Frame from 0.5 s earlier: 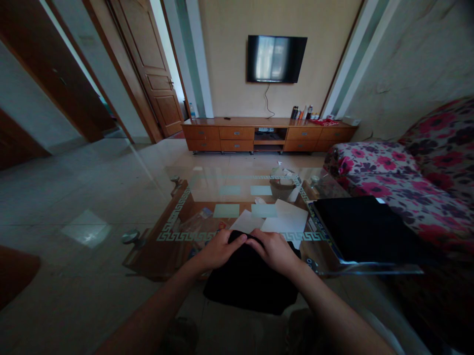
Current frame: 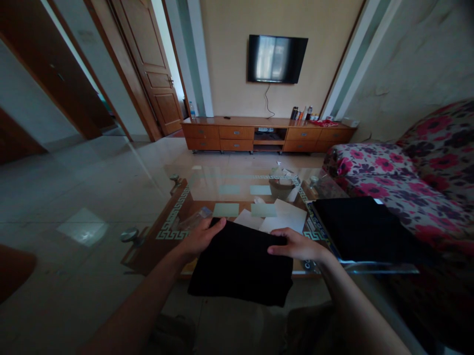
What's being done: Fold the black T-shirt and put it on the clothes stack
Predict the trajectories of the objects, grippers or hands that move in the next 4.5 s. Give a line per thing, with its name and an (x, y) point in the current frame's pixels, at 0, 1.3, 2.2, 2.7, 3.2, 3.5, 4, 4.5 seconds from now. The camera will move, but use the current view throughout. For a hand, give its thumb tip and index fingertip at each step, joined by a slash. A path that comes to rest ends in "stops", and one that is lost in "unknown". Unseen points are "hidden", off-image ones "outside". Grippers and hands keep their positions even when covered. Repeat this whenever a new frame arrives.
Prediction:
folded black T-shirt: (243, 263) (251, 262) (235, 230) (253, 270) (240, 289) (238, 260) (302, 237) (379, 196)
left hand: (228, 221)/(232, 225) (245, 244)/(247, 239) (208, 205)/(211, 202) (225, 232)/(230, 226) (232, 244)/(235, 241) (235, 236)/(239, 228) (227, 221)/(229, 222) (238, 237)/(241, 240)
right hand: (270, 251)/(269, 247) (274, 252)/(270, 253) (273, 230)/(271, 234) (282, 225)/(261, 239) (270, 253)/(259, 258) (255, 266)/(251, 242) (299, 201)/(306, 191) (372, 161)/(383, 154)

